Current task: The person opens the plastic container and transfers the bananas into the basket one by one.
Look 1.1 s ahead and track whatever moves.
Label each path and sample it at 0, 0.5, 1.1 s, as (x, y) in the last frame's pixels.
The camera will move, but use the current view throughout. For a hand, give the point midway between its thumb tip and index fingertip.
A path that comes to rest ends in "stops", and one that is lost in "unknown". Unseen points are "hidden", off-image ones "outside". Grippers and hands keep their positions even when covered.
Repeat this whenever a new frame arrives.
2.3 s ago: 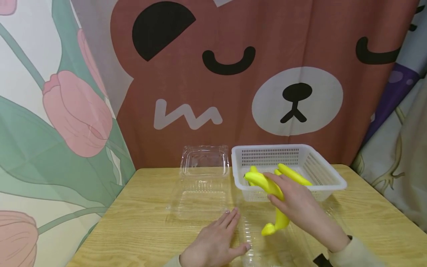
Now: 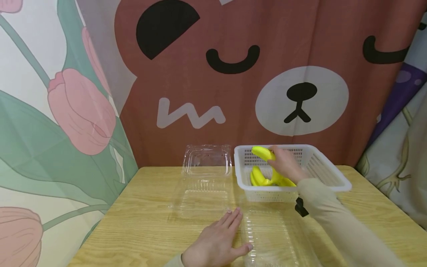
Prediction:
pair of yellow bananas: (271, 161) (268, 166) (269, 170)

